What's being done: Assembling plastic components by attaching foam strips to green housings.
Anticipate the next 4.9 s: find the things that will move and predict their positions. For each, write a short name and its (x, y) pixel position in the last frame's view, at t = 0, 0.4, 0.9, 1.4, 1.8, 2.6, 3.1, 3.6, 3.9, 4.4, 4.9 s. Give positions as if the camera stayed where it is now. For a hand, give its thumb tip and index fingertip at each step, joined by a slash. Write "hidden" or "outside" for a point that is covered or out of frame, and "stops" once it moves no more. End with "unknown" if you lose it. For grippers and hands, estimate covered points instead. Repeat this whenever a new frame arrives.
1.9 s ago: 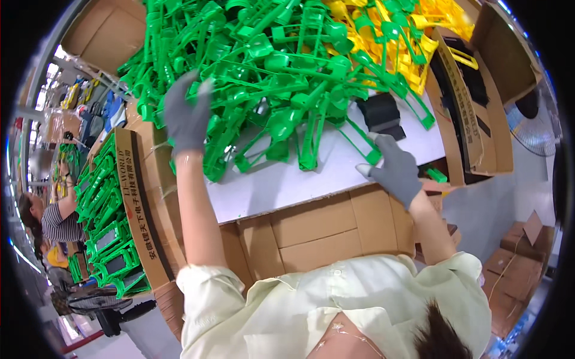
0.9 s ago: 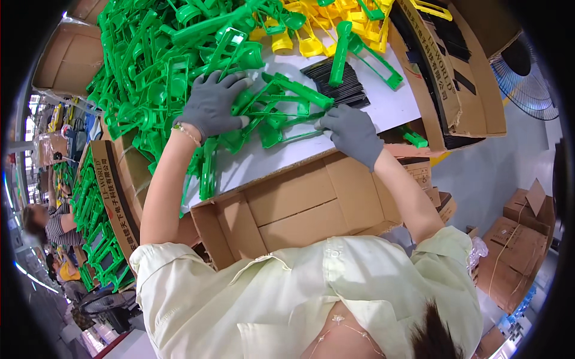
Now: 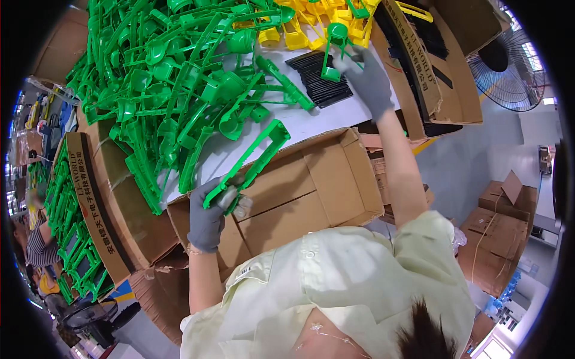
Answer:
green plastic housing: (247, 165) (244, 181) (259, 187) (263, 184) (269, 192) (272, 192) (264, 183) (262, 186) (266, 191) stops
green plastic housing: (334, 52) (325, 30) (190, 95) (185, 154) stops
black rectangular strip: hidden hidden hidden hidden hidden (300, 55) (299, 57) (302, 176) (290, 173) (280, 189) (280, 185)
left hand: (233, 189)/(238, 177) (237, 203)/(242, 185) (243, 204)/(248, 189) (247, 202)/(252, 188) (251, 206)/(256, 195) (253, 205)/(260, 193) (249, 194)/(255, 183) (247, 196)/(253, 184) (253, 192)/(258, 182) (259, 196)/(264, 190) (260, 193)/(265, 188)
right hand: (339, 68)/(349, 51) (332, 28)/(335, 14) (339, 96)/(339, 83) (343, 94)/(310, 57) (339, 77)/(300, 53) (314, 63)/(312, 50) (324, 66)/(323, 63) (316, 178)/(315, 170) (309, 177)/(306, 169) (297, 183)/(297, 179) (295, 178)/(296, 174)

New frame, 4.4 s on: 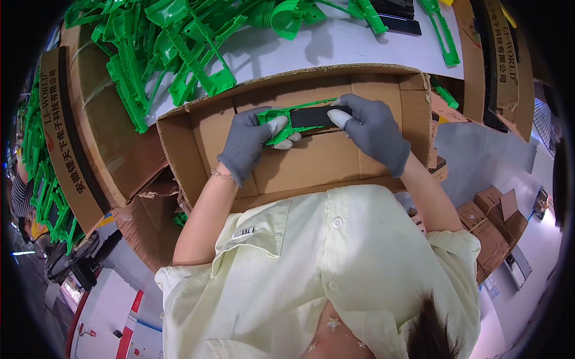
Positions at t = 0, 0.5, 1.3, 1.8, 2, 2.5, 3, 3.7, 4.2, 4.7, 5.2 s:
green plastic housing: (304, 119) (307, 115) (331, 123) (377, 128) (390, 129) (391, 123) stops
green plastic housing: (196, 52) (196, 52) (196, 52) (196, 52) (196, 52) (196, 52) (245, 89) (318, 115) (329, 138) (327, 135) (369, 133)
black rectangular strip: (318, 117) (321, 111) (331, 122) (376, 131) (387, 132) stops
black rectangular strip: hidden hidden hidden outside outside outside (358, 91) (333, 115) (331, 140) (328, 137) (357, 133)
left hand: (283, 118)/(289, 113) (286, 115)/(293, 110) (307, 118)/(309, 109) (354, 103)/(346, 92) (364, 102)/(356, 83) (173, 25)/outside (205, 112)/(205, 88) (296, 117)/(299, 102) (306, 134)/(305, 122) (305, 122)/(304, 114) (247, 47)/(246, 27)
right hand: (336, 114)/(336, 108) (337, 107)/(338, 103) (353, 120)/(366, 116) outside outside outside (382, 88)/(376, 77) (352, 106)/(357, 99) (351, 142)/(358, 135) (404, 57)/(408, 40) outside

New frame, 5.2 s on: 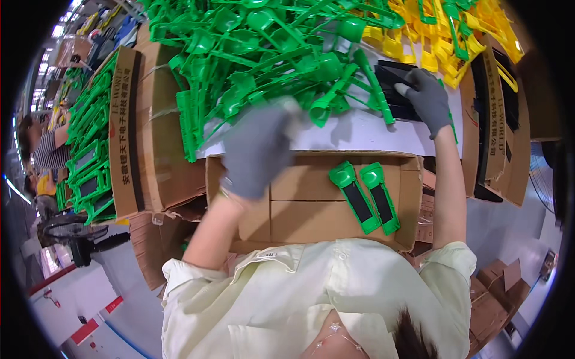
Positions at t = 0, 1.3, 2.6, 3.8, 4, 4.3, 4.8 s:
green plastic housing: hidden (334, 183) (324, 196) (333, 200) stops
green plastic housing: hidden hidden hidden (311, 92) (329, 136) (330, 163) (334, 172)
black rectangular strip: (397, 74) (346, 182) (325, 199) (333, 201) stops
black rectangular strip: hidden hidden (394, 71) (404, 117) (380, 148) (350, 166) (349, 170)
left hand: (288, 126)/(290, 112) (317, 183)/(324, 170) (307, 183)/(292, 173) (256, 97)/(259, 81) (288, 146)/(292, 138) (303, 170)/(312, 158) (311, 175)/(320, 164)
right hand: (401, 85)/(410, 80) (357, 180)/(361, 174) (386, 79)/(389, 65) (425, 108)/(426, 89) (405, 146)/(408, 129) (373, 164)/(370, 150) (373, 166)/(372, 157)

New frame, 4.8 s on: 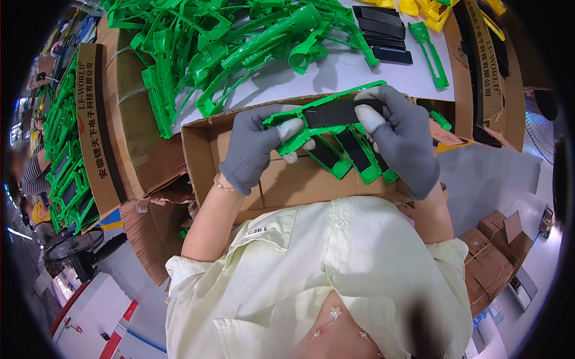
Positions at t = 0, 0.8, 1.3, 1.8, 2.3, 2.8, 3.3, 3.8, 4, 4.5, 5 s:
green plastic housing: (323, 112) (314, 149) (274, 153) (305, 153) stops
green plastic housing: hidden hidden hidden outside outside (369, 48) (322, 105) (330, 114) (330, 114) (329, 114) (335, 114)
black rectangular strip: (340, 113) (318, 151) (278, 156) (308, 158) stops
black rectangular strip: hidden hidden hidden (375, 20) (418, 37) (349, 85) (357, 127) (348, 113) (346, 116) (356, 140) (361, 136)
left hand: (297, 124)/(306, 113) (293, 154)/(297, 140) (257, 149)/(249, 146) (261, 48)/(237, 60) outside (326, 80)/outside (285, 108)/(293, 90) (300, 120)/(307, 108) (300, 120)/(308, 108) (315, 126)/(318, 103) (316, 131)/(316, 110)
right hand: (366, 106)/(362, 97) (338, 155)/(344, 144) (392, 40)/(393, 29) (372, 20)/(373, 11) (425, 28)/(421, 23) (366, 60)/(355, 55) (384, 110)/(383, 104) (374, 110)/(374, 101) (373, 115)/(374, 105) (378, 155)/(387, 141) (386, 153)/(397, 144)

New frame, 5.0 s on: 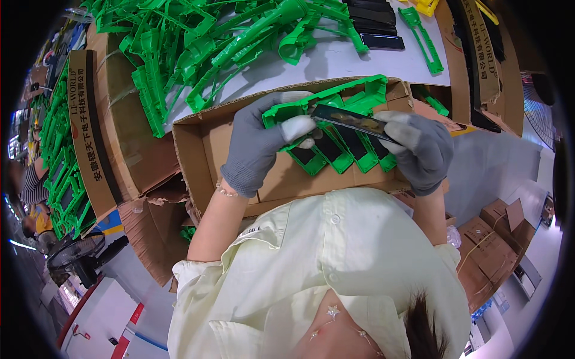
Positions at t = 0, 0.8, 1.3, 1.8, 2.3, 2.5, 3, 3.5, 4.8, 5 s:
green plastic housing: (325, 101) (324, 104) (328, 100) (324, 109) (319, 111) (311, 117) (281, 147) (256, 156) (279, 153) (237, 174)
black rectangular strip: (354, 123) (347, 130) (355, 128) (344, 110) (333, 114) (318, 122) (286, 149) (262, 157) (274, 158) (277, 161)
left hand: (306, 120)/(306, 99) (304, 114)/(308, 99) (310, 116)/(305, 97) (295, 119)/(303, 102) (301, 118)/(303, 107) (283, 129)/(285, 117) (262, 149)/(263, 141) (238, 155)/(239, 148) (238, 209)/(231, 207) (218, 173)/(215, 164)
right hand: (381, 140)/(392, 130) (375, 146)/(374, 135) (376, 138)/(381, 127) (375, 103)/(368, 96) (356, 115)/(361, 108) (352, 106)/(369, 98) (312, 149)/(321, 144) (362, 101)/(360, 86) (424, 44)/(430, 34) (430, 53)/(435, 44)

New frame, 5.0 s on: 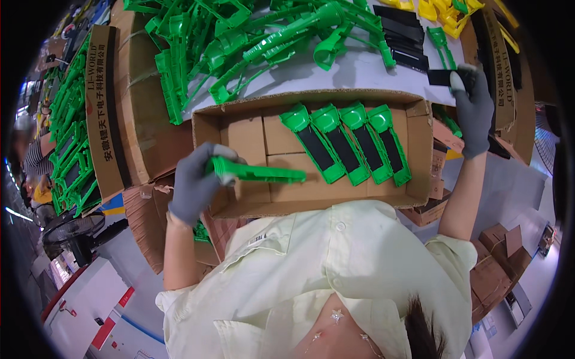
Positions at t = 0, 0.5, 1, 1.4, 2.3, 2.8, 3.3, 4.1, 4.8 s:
green plastic housing: (257, 172) (307, 167) stops
green plastic housing: hidden hidden outside (216, 34) (333, 121) (338, 122) (332, 150) (263, 159) (270, 152)
green plastic housing: hidden hidden (258, 77) (258, 77) (258, 77) (258, 77) (258, 77) (258, 77) (273, 61)
black rectangular strip: (449, 78) (432, 110) (420, 113) (409, 111) (351, 123) (353, 123) (338, 151) (266, 163) (272, 153)
black rectangular strip: hidden (411, 61) (411, 61) (411, 61) (411, 61) (411, 61) (411, 61) (405, 58) (402, 79)
left hand: (236, 168)/(234, 159) (300, 79)/(289, 57) outside (198, 83)/(188, 57) (300, 121)/(310, 113) (309, 127)/(317, 115) (311, 151)/(313, 138) (249, 143)/(234, 126) (281, 79)/(281, 25)
right hand: (453, 75)/(459, 66) (441, 108)/(446, 101) (434, 112)/(437, 106) (427, 109)/(426, 100) (368, 121)/(369, 116) (373, 118)/(372, 117) (359, 146)/(366, 137) (421, 71)/(419, 54) (410, 92)/(408, 86)

